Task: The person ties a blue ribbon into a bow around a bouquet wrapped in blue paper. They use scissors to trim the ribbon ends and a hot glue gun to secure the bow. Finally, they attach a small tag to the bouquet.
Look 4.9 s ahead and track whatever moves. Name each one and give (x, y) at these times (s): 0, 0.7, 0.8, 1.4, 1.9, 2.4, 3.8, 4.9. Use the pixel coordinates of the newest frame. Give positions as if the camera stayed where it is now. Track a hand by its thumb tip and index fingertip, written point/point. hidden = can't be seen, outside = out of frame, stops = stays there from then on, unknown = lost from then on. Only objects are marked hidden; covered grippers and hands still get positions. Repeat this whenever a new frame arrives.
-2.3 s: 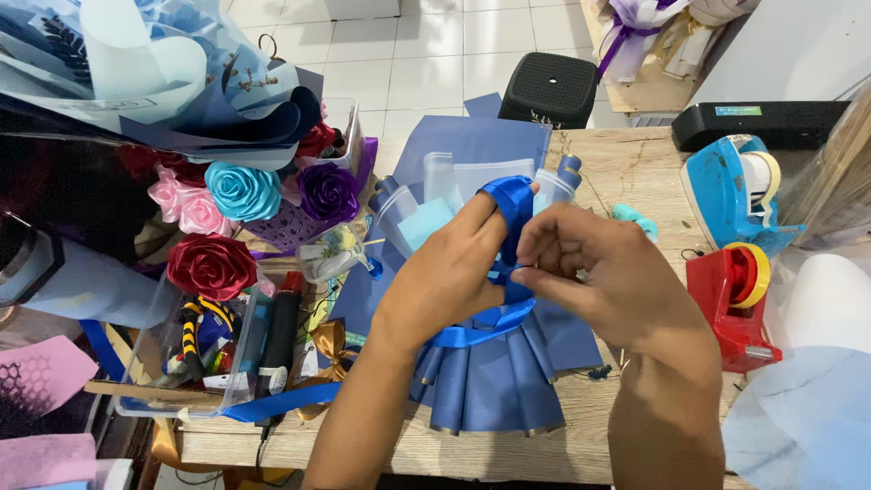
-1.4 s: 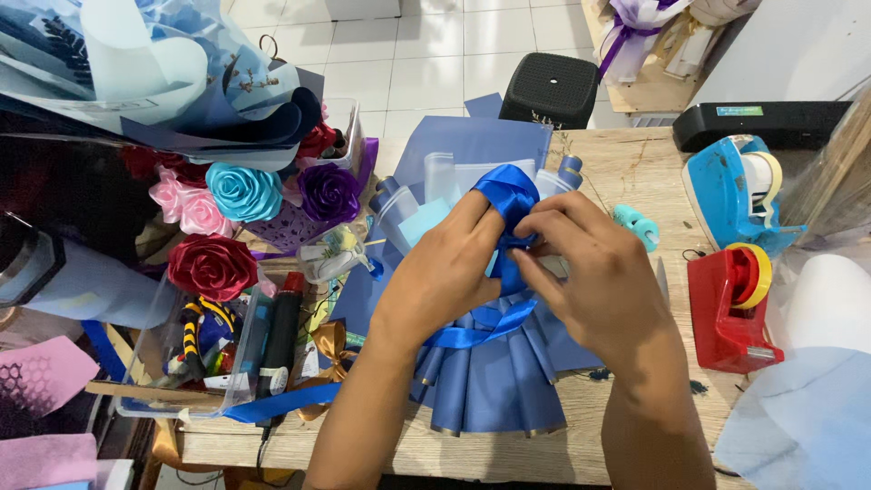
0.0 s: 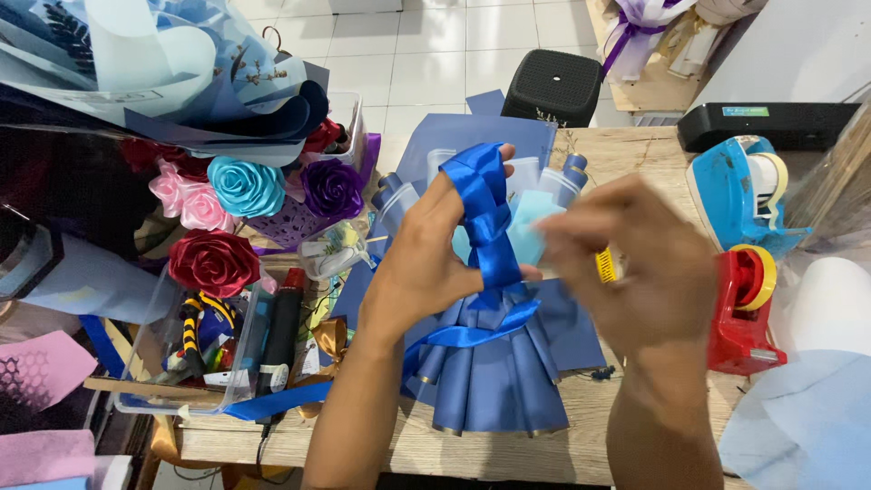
blue satin ribbon bow: (486, 222) (486, 227) (481, 223) (461, 258) (501, 269) (498, 263) (502, 266) (498, 233)
left hand: (538, 284)/(514, 177) (530, 300)/(502, 161) (523, 283)/(490, 157) (501, 332)/(488, 189) (535, 296)/(528, 202) (547, 326)/(526, 194) (558, 330)/(545, 220) (527, 268)/(536, 223)
right hand: (543, 224)/(544, 225) (550, 224)/(536, 227) (572, 231)/(558, 229) (618, 239)/(616, 244) (510, 288)/(509, 286) (517, 274)/(510, 276) (504, 299)/(511, 305) (515, 273)/(501, 252)

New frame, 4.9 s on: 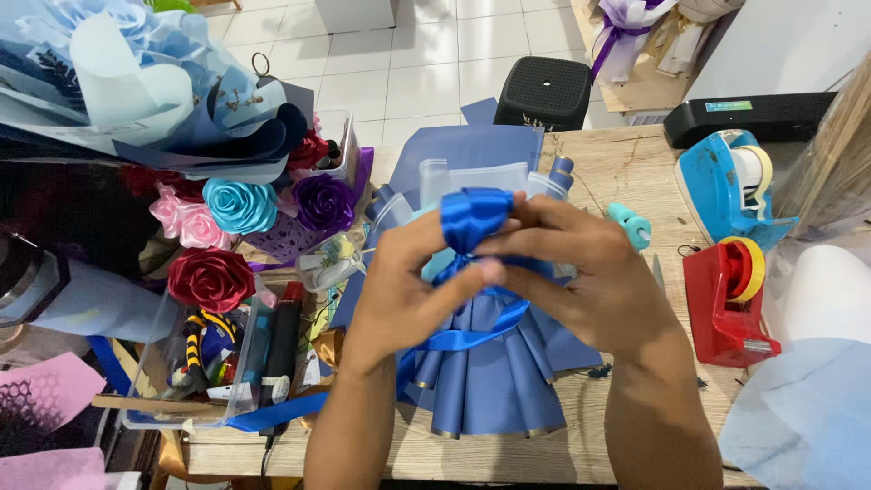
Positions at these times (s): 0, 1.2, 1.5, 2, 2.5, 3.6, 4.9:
blue satin ribbon bow: (474, 234) (434, 228) (462, 222) (468, 226) (466, 217) (422, 206) (488, 259)
left hand: (502, 266)/(510, 223) (443, 203)/(458, 207) (464, 203)/(485, 197) (472, 211)/(497, 214) (459, 198)/(476, 203) (426, 202)/(418, 198) (475, 260)/(469, 177)
right hand: (493, 273)/(478, 252) (570, 167)/(564, 190) (508, 199)/(532, 184) (561, 190)/(566, 199) (496, 253)/(522, 214) (615, 246)/(614, 244) (538, 300)/(546, 285)

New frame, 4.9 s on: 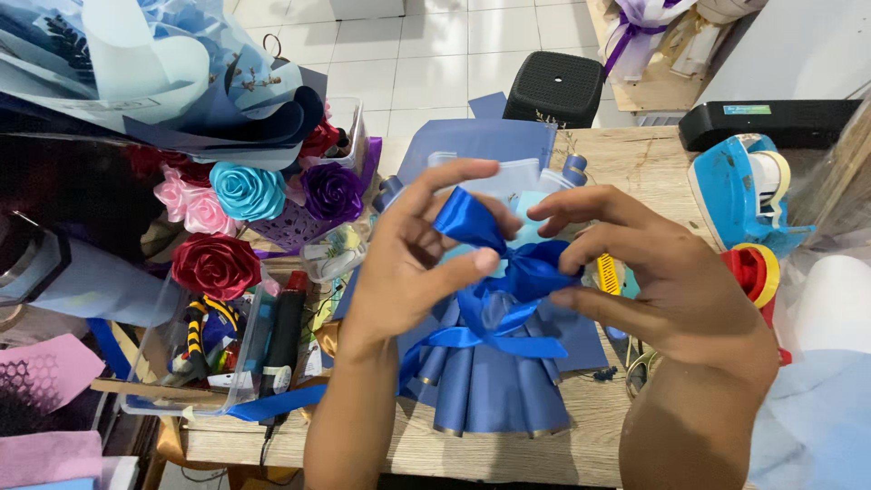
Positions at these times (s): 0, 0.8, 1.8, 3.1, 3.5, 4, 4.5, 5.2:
blue satin ribbon bow: (506, 256) (547, 268) (479, 213) (563, 326) (566, 290) (564, 299) (581, 350) (568, 333)
left hand: (495, 257)/(490, 171) (550, 284)/(530, 169) (470, 202)/(424, 190) (540, 304)/(555, 257) (504, 256)/(553, 227) (516, 247)/(520, 258) (516, 325)/(523, 329) (558, 350)/(572, 321)
right hand: (556, 300)/(564, 285) (603, 334)/(611, 310) (471, 286)/(497, 310) (641, 384)/(627, 371) (624, 356)/(649, 344) (612, 372)/(650, 339) (615, 397)/(620, 375) (618, 397)/(631, 386)

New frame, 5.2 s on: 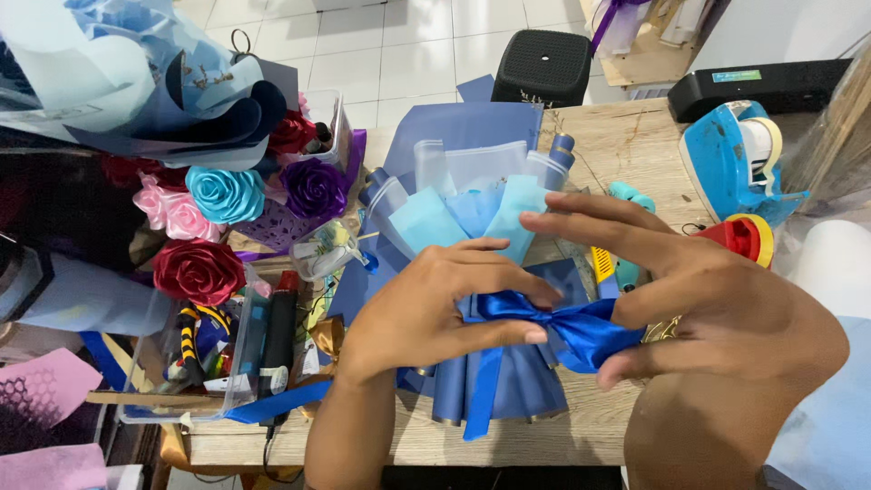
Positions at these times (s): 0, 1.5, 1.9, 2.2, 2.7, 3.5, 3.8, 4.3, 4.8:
blue satin ribbon bow: (551, 321) (453, 224) (449, 240) (465, 239) (537, 315) (505, 438) (468, 436) (535, 383) (488, 285)
left hand: (540, 339)/(555, 308) (443, 226)/(448, 216) (430, 238)/(437, 243) (444, 241)/(441, 251) (528, 330)/(519, 322) (497, 482)/(483, 385) (465, 474)/(451, 380) (501, 436)/(538, 402) (482, 266)/(488, 250)
right hand: (603, 383)/(617, 370) (470, 291)/(491, 207) (495, 269)/(511, 268) (504, 292)/(511, 258) (539, 337)/(542, 319) (503, 458)/(498, 454) (482, 454)/(471, 449) (536, 424)/(535, 404) (483, 314)/(483, 322)

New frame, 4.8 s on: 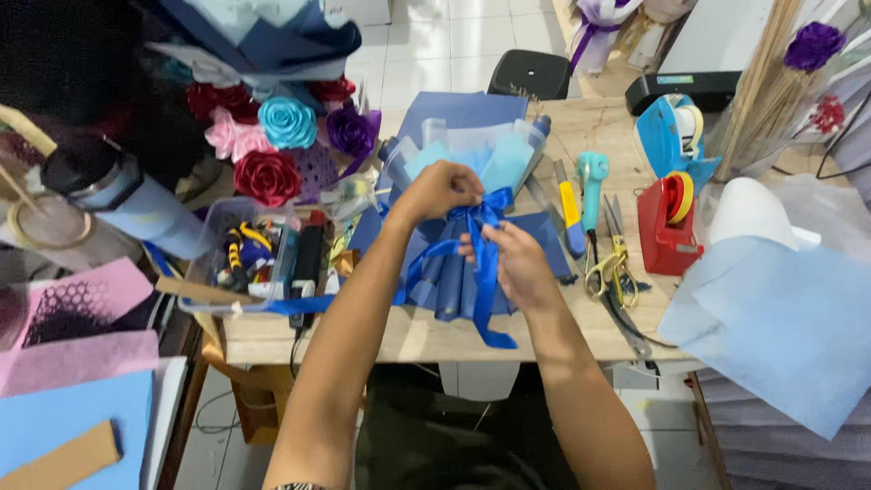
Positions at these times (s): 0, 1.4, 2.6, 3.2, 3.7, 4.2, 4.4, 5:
blue satin ribbon bow: (483, 211) (478, 210) (474, 195) (473, 201) (476, 208) stops
left hand: (479, 203)/(483, 192) (473, 211)/(446, 200) (455, 185)/(461, 175) (485, 214)/(471, 177) (483, 212)/(481, 203) (480, 218)/(478, 215) (480, 213)/(477, 212) (477, 202)/(472, 188)
right hand: (480, 223)/(480, 231) (510, 268)/(506, 257) (495, 208)/(495, 209) (493, 219)/(501, 213) (491, 228)/(497, 228) (497, 228)/(508, 231) (499, 228)/(512, 230) (521, 203)/(522, 170)

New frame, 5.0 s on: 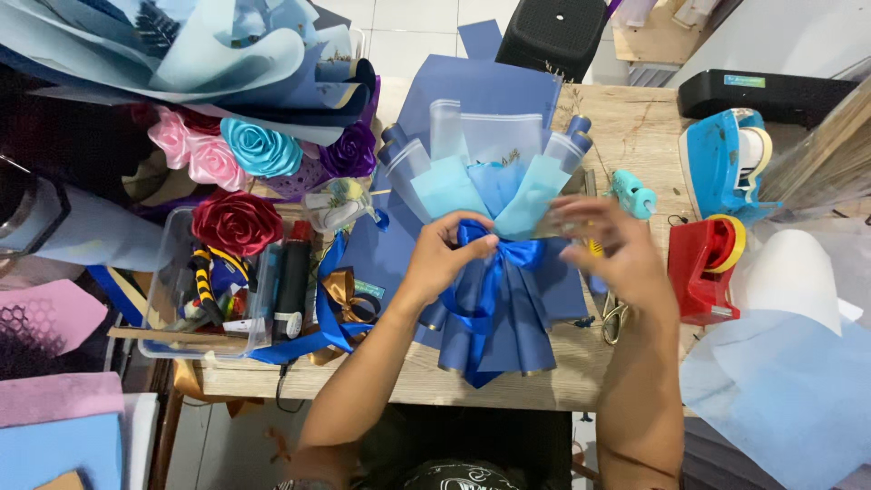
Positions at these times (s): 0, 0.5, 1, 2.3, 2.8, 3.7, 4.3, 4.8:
blue satin ribbon bow: (498, 248) (505, 245) (494, 252) (480, 256) (485, 259) (489, 244) stops
teal hot glue gun: (633, 196) (624, 203) (611, 270) (624, 288) (641, 207) stops
left hand: (498, 243)/(492, 220) (503, 250)/(494, 227) (483, 270)/(492, 273) (466, 269)/(471, 266) (483, 259)/(475, 248) (474, 246)/(465, 252) (478, 237)/(471, 237) (481, 245)/(467, 234)
right hand: (553, 257)/(558, 213) (604, 223)/(624, 226) (576, 285)/(568, 273) (602, 290)/(594, 304) (616, 218)/(636, 217) (502, 246)/(523, 249) (496, 233)/(519, 237) (497, 230)/(527, 214)

